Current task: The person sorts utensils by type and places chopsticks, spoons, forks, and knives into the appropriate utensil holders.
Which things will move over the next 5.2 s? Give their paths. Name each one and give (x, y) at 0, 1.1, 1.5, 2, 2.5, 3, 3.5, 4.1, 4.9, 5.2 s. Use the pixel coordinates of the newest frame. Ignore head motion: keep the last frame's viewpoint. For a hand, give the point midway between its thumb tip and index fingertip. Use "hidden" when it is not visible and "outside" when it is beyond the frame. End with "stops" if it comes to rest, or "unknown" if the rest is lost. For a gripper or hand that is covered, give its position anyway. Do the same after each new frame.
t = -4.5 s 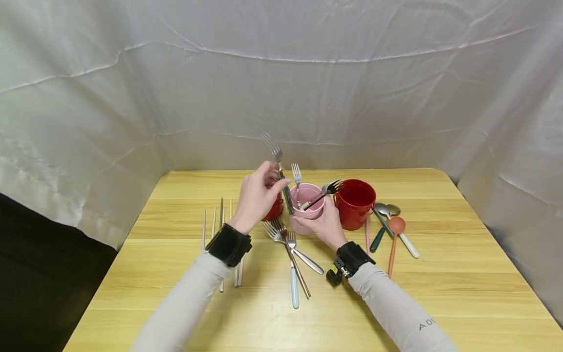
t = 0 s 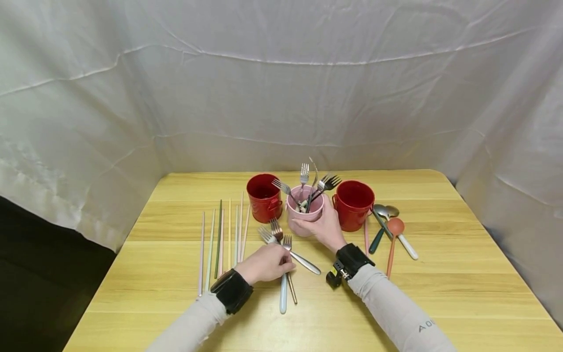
copper fork: (282, 257) (273, 260) (269, 258) (267, 250) (266, 249) (265, 258) (265, 263) (266, 253) (285, 197) (290, 177)
left hand: (293, 269) (279, 260) (273, 256) (270, 252) (270, 255) (270, 262) (269, 269) (270, 261) (291, 205) (298, 184)

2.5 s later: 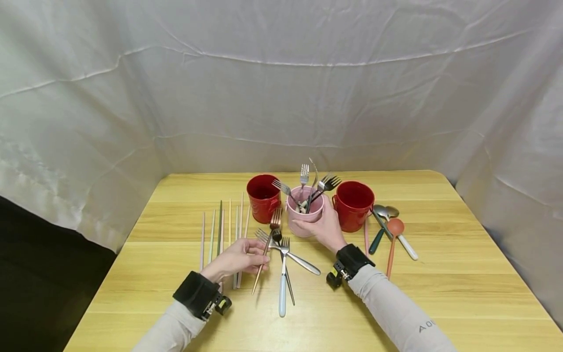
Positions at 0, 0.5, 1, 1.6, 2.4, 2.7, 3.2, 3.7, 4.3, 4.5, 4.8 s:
copper fork: (267, 249) (266, 258) (265, 264) (266, 253) (285, 198) (290, 177) (306, 179) (309, 196) (321, 193) stops
left hand: (270, 255) (270, 262) (269, 269) (270, 261) (291, 205) (298, 184) (311, 182) (313, 191) (295, 204) (291, 214) (284, 230)

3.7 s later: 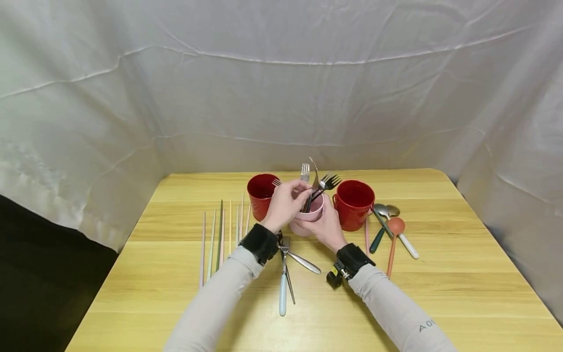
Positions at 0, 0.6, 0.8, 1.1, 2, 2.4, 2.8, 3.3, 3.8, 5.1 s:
copper fork: (310, 196) (321, 192) stops
light-blue-handled fork: (284, 275) (284, 275) (284, 275) (284, 275) (284, 275) (284, 277) (283, 277) (285, 275) (284, 276) (277, 232)
left hand: (313, 190) (295, 203) (291, 213) (284, 230) (290, 267) (293, 271) (292, 269) (289, 267) (291, 269) (283, 228)

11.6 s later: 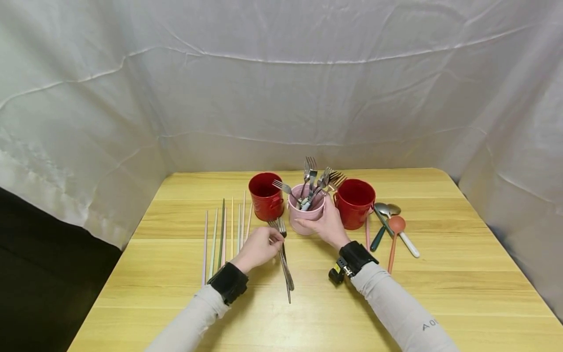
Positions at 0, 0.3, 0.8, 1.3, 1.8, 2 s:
all-silver fork: (281, 254) (279, 249) (270, 234) (274, 216) (286, 188) (291, 177)
left hand: (284, 242) (280, 237) (275, 229) (272, 213) (284, 182) (290, 171)

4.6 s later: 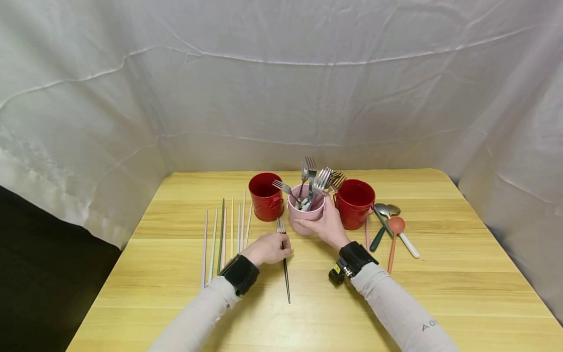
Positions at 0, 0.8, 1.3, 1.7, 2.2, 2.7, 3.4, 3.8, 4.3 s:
slim black fork: (285, 260) (285, 260) (283, 260) (282, 259) (281, 247) (280, 233) (278, 203) (283, 175) (296, 174)
left hand: (292, 252) (292, 254) (288, 253) (287, 251) (286, 245) (281, 230) (283, 202) (289, 177) (300, 171)

